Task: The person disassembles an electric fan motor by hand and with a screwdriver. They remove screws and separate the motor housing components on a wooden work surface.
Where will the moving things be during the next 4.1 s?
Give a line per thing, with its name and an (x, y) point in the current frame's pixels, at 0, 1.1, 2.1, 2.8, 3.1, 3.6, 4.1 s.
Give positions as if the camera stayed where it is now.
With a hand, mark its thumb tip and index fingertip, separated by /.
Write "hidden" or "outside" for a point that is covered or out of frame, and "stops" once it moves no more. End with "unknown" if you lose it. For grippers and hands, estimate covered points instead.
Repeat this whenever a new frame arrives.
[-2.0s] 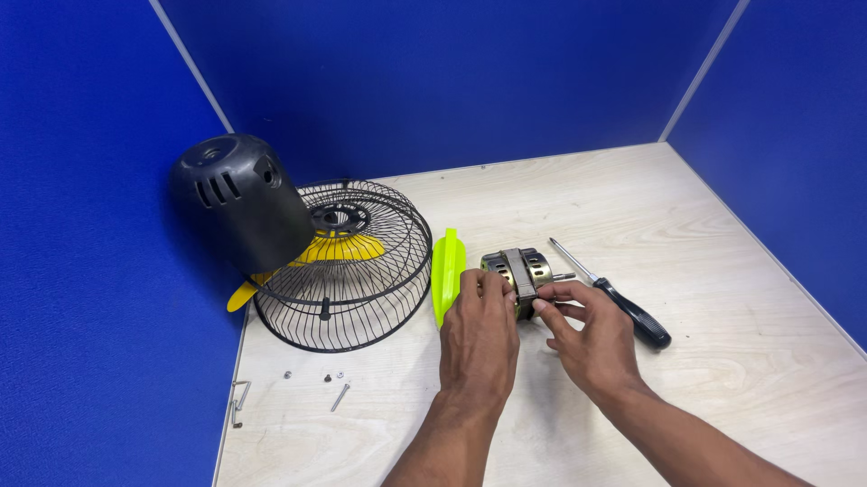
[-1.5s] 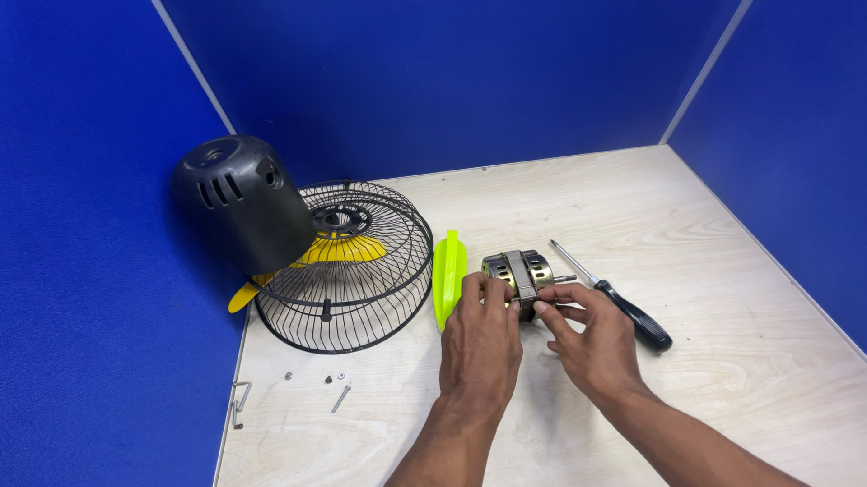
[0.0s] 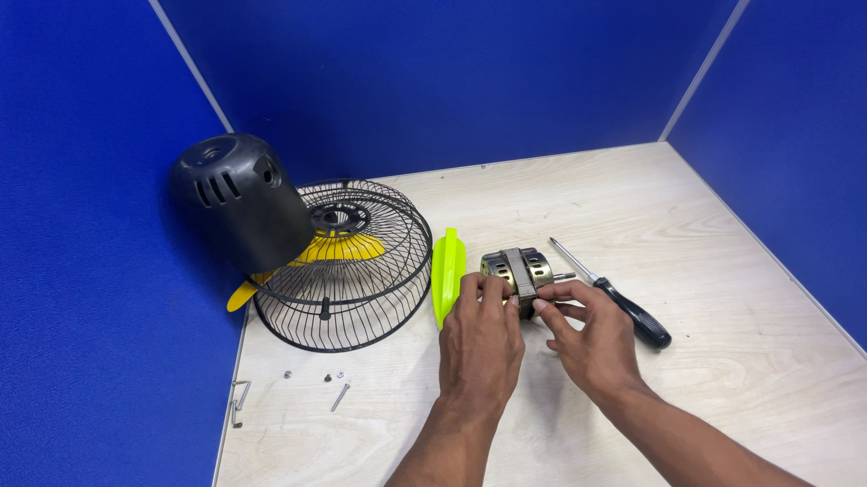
left hand: (514, 305)/(506, 292) (515, 304)/(505, 294) (514, 308)/(503, 294) (503, 308)/(499, 302) (481, 332)/(474, 323) (424, 360)/(419, 360) (383, 380)/(380, 382)

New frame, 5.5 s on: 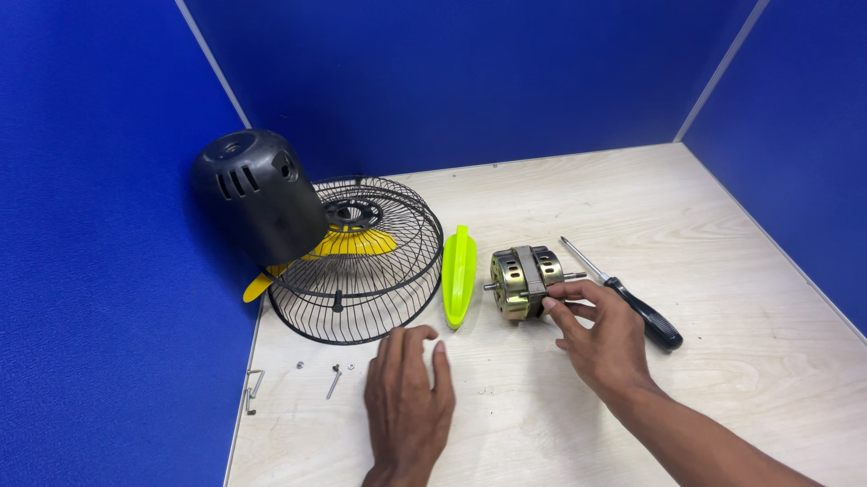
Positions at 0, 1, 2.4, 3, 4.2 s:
long silver bolt: (538, 295) (539, 295) (541, 296) (565, 299) (516, 364)
left hand: (438, 345)/(431, 339) (545, 310)/(521, 286) (533, 303)/(517, 290) (538, 310)/(520, 296) (513, 370)/(511, 370)
right hand: (548, 309)/(546, 298) (549, 308)/(547, 296) (550, 302)/(553, 297) (575, 303)/(577, 306) (525, 364)/(527, 362)

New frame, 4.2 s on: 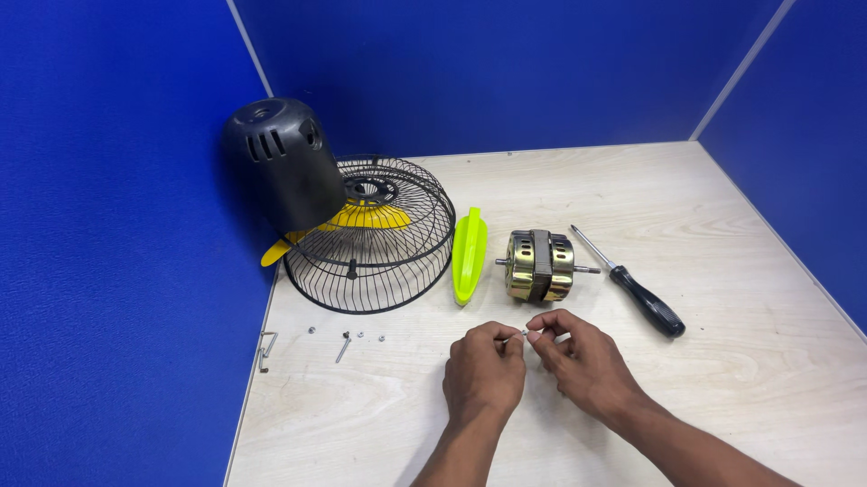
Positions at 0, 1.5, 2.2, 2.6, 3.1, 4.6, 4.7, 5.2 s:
metal fan motor: (540, 265) (540, 265) (545, 262) (546, 263) (552, 270) stops
long silver bolt: (523, 334) hidden (363, 354) stops
left hand: (518, 342)/(517, 343) (396, 348)/(377, 336) (555, 327)/(512, 274) (558, 314)/(514, 260) (556, 309)/(513, 254) (571, 305)/(543, 241) (569, 304)/(542, 241) (580, 299)/(547, 242)
right hand: (530, 337)/(532, 338) (554, 334)/(553, 333) (558, 320)/(580, 272) (554, 313)/(579, 260) (573, 314)/(585, 257) (660, 318)/(701, 299) (648, 320)/(678, 313) (663, 291)/(678, 290)

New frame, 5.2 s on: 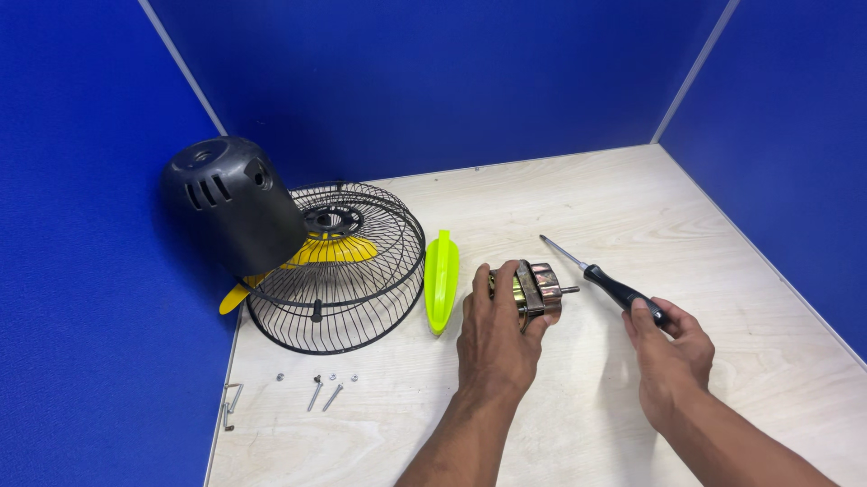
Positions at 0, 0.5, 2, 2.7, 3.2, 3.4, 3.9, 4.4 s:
black-handled screwdriver: (606, 283) (620, 281) (615, 299) stops
left hand: (552, 323)/(515, 266) (535, 316)/(499, 257) (517, 301)/(496, 251) (502, 298)/(501, 254) stops
right hand: (634, 306)/(649, 303) (683, 307)/(678, 312) (659, 298)/(694, 293) (658, 293)/(694, 286) (660, 300)/(692, 298) (666, 291)/(681, 296) (669, 292)/(681, 293) (670, 291)/(686, 287)

